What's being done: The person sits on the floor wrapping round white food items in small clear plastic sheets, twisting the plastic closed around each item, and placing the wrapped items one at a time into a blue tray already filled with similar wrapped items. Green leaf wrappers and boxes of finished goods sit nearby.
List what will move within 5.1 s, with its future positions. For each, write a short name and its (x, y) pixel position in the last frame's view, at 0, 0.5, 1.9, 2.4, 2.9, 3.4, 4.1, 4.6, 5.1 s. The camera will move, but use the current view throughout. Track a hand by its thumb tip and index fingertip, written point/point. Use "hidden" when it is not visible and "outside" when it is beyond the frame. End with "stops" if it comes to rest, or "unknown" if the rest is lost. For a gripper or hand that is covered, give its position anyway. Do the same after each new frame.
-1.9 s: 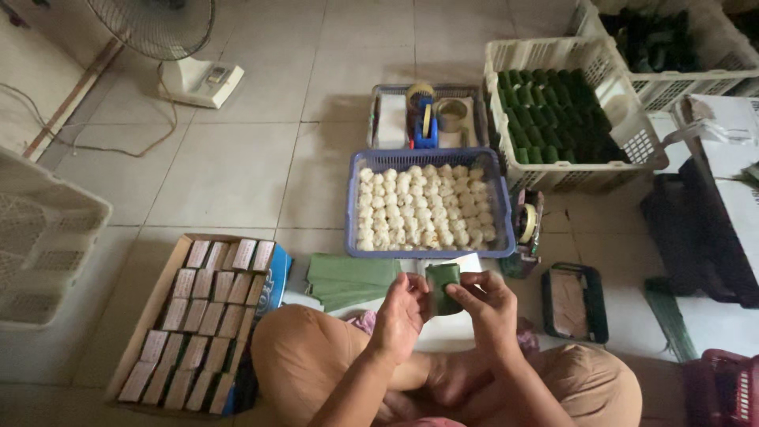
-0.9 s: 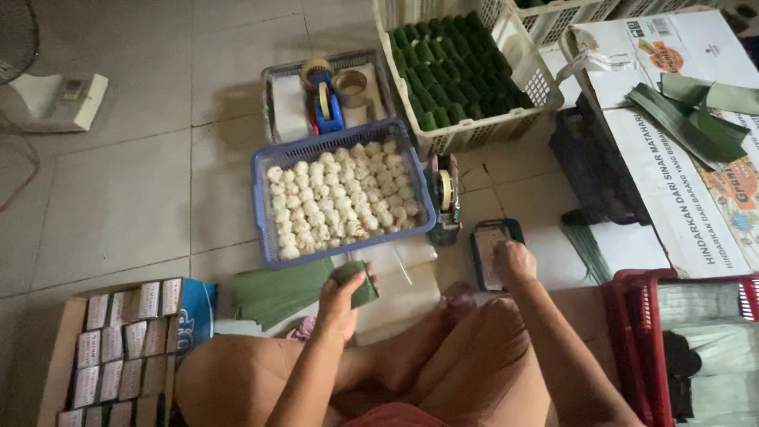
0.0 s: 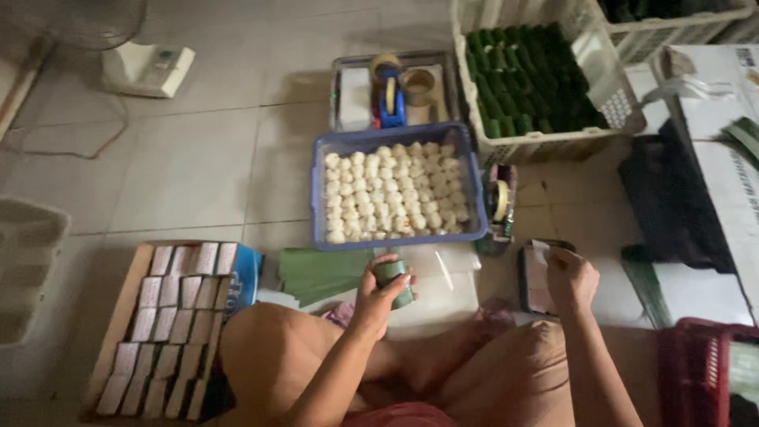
green leaf-wrapped packet: (394, 282) (375, 287) (387, 276) (420, 301) (428, 292) (429, 288) (404, 273) (382, 294) (318, 295)
pink printed paper label: (541, 251) (413, 274) (400, 261) hidden hidden hidden hidden hidden hidden
left hand: (408, 278)/(396, 258) (395, 285)/(381, 257) (398, 278)/(387, 249) (406, 288)/(413, 290) (409, 278)/(412, 279) (409, 275)/(410, 276) (413, 284)/(411, 278) (402, 295)/(394, 285) (347, 294)/(333, 276)
right hand: (551, 252)/(551, 247) (424, 277)/(426, 258) (409, 298)/(407, 267) (518, 229)/(526, 227) (513, 231)/(510, 234) (498, 242)/(495, 247) (476, 252)/(472, 260) (422, 294)/(430, 265) (369, 297)/(366, 238)

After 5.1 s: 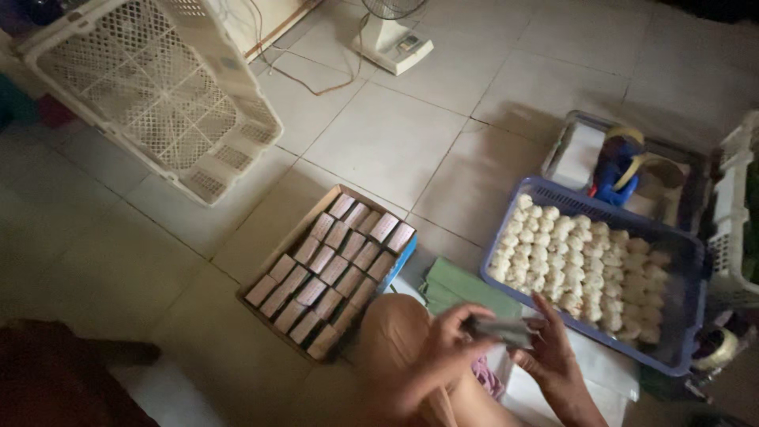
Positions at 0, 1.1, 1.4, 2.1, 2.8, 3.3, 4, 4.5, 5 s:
green leaf-wrapped packet: (498, 331) (371, 219) stops
clear plastic sheet: hidden (559, 396) (559, 396) (519, 380) (521, 239) (496, 245) (594, 347) (666, 390) (660, 363)
round white food ball: hidden hidden hidden hidden hidden hidden (539, 349) (555, 372) (561, 355)
left hand: (498, 339)/(489, 312) (524, 380)/(495, 353) (494, 364)/(488, 359) (475, 363)/(472, 359) (484, 266)/(481, 267) (471, 275)/(468, 273) (526, 333)/(521, 324) (558, 341)/(565, 330) (566, 358)/(549, 305)
right hand: (513, 354)/(534, 296) (584, 409)/(590, 400) (557, 405)/(560, 395) (517, 395)/(515, 386) (512, 402)/(511, 393) (501, 408)/(503, 398) (537, 369)/(563, 348) (551, 379)/(575, 362) (552, 368)/(559, 353)

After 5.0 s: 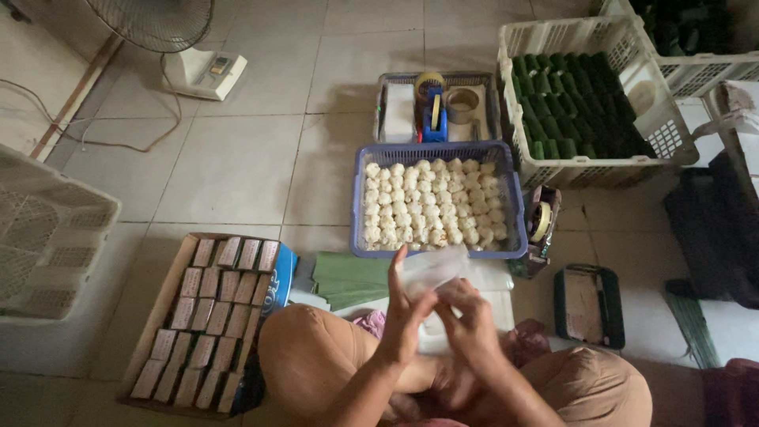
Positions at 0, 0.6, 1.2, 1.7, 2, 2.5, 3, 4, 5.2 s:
clear plastic sheet: (433, 272) (426, 276) (415, 294) (423, 293) (445, 304) (428, 310) (431, 296) hidden hidden
round white food ball: (429, 291) (426, 293) (435, 298) (441, 301) (462, 309) (449, 315) (452, 296) hidden hidden
green leaf wrapper: hidden hidden (360, 275) (360, 275) (369, 281) (376, 281) (378, 296) (449, 300) (452, 302)
left hand: (425, 293)/(406, 254) (435, 302)/(435, 272) (420, 294)/(421, 285) (426, 297)/(431, 292) (334, 256)/(323, 248) (340, 263)/(337, 265) (371, 286)/(373, 277) (462, 298)/(443, 274) (455, 302)/(439, 266)
right hand: (430, 304)/(432, 288) (430, 312)/(436, 283) (441, 311)/(435, 296) (461, 304)/(452, 296) (477, 314)/(469, 304) (463, 324)/(459, 312) (468, 303)/(465, 289) (480, 311)/(482, 293) (457, 315)/(473, 295)

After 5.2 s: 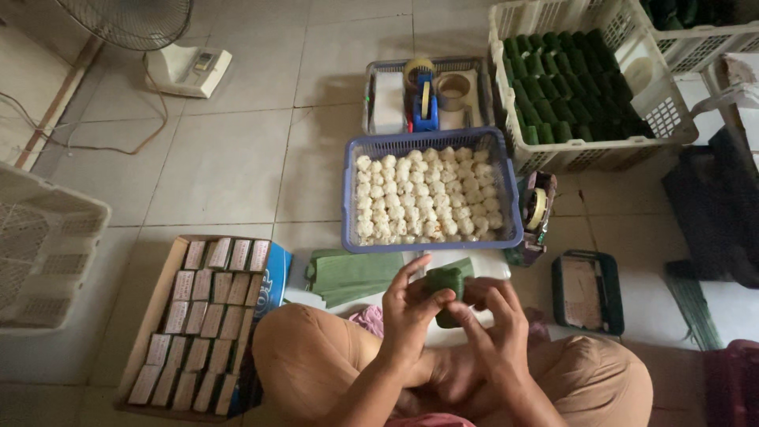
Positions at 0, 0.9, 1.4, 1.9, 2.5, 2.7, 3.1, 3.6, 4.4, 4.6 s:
green leaf wrapper: (446, 294) (460, 319) (455, 322) (456, 318) (461, 304) (456, 294) (446, 292) (444, 300) (424, 331) (427, 323)
small clear plastic wrapper: hidden (410, 273) (415, 271) (409, 269) (412, 281) (425, 296) (442, 285) hidden hidden hidden
left hand: (450, 294)/(433, 257) (420, 265)/(411, 275) (426, 277)/(414, 273) (415, 268)/(405, 262) (402, 271)/(400, 271) (416, 294)/(414, 293) (444, 290)/(443, 267) (454, 297)/(445, 274) (430, 323)/(427, 306) (431, 316)/(429, 299)
right hand: (452, 307)/(467, 286) (463, 320)/(470, 294) (457, 324)/(457, 304) (456, 317)/(455, 304) (462, 297)/(465, 289) (461, 294)/(464, 280) (457, 293)/(464, 282) (461, 300)/(459, 287) (578, 277)/(578, 278) (582, 280)/(582, 281)

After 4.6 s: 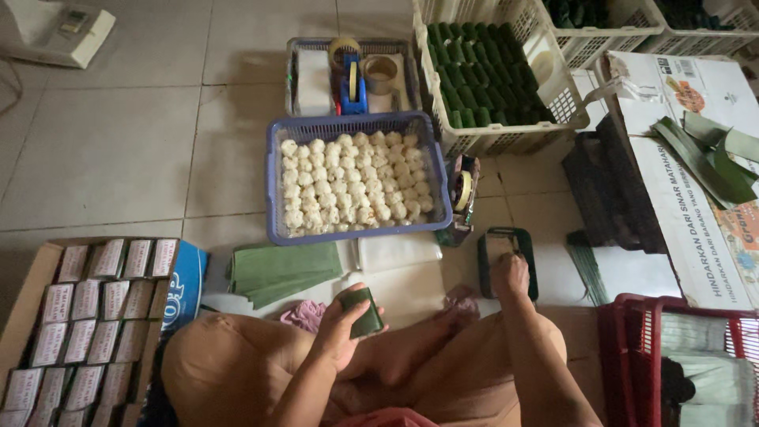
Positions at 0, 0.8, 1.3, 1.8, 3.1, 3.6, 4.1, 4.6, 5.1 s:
green leaf wrapper: (361, 312) (363, 297) (366, 296) (349, 287) (352, 287) (379, 295) (376, 290) (373, 276) (370, 294)
pink printed paper label: hidden (492, 256) (492, 255) (443, 277) (351, 274) hidden hidden hidden hidden
left hand: (365, 304)/(362, 287) (366, 289)/(361, 270) (368, 288)/(365, 269) (358, 279)/(342, 251) (357, 287)/(348, 253) (361, 288)/(363, 285) (355, 281)/(356, 281) (370, 290)/(365, 283) (372, 292)/(366, 286)
right hand: (499, 256)/(499, 257) (494, 259)/(496, 255) (498, 251)/(502, 254) (449, 275)/(445, 273) (364, 313)/(368, 273) (417, 268)/(433, 242) (459, 228)/(458, 231) (446, 239)/(445, 238) (393, 292)/(386, 273)

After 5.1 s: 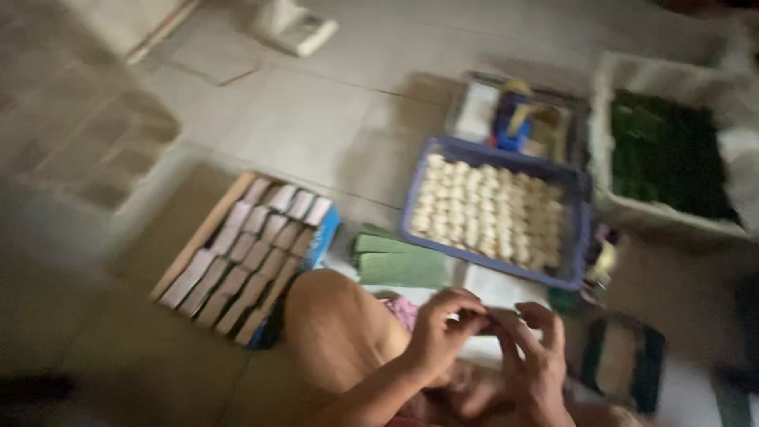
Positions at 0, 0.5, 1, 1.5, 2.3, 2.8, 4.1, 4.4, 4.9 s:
green leaf wrapper: (492, 320) (442, 290) (272, 195) stops
clear plastic sheet: hidden hidden hidden hidden (483, 333) (486, 313) (498, 249) (520, 249) (492, 269)
round white food ball: hidden hidden hidden hidden hidden hidden hidden (528, 259) (500, 283)
left hand: (484, 321)/(482, 312) (444, 298)/(437, 278) (294, 197)/(275, 193) (330, 188)/(312, 187) (479, 342)/(482, 340) (475, 306)/(468, 297) (521, 261)/(520, 263) (535, 250)/(539, 254) (486, 282)/(489, 271)
right hand: (501, 331)/(503, 310) (484, 310)/(488, 267) (467, 317)/(471, 295) (517, 322)/(519, 310) (523, 326)/(528, 319) (501, 327)/(501, 315) (466, 330)/(462, 326) (480, 323)/(473, 320) (498, 296)/(516, 281)

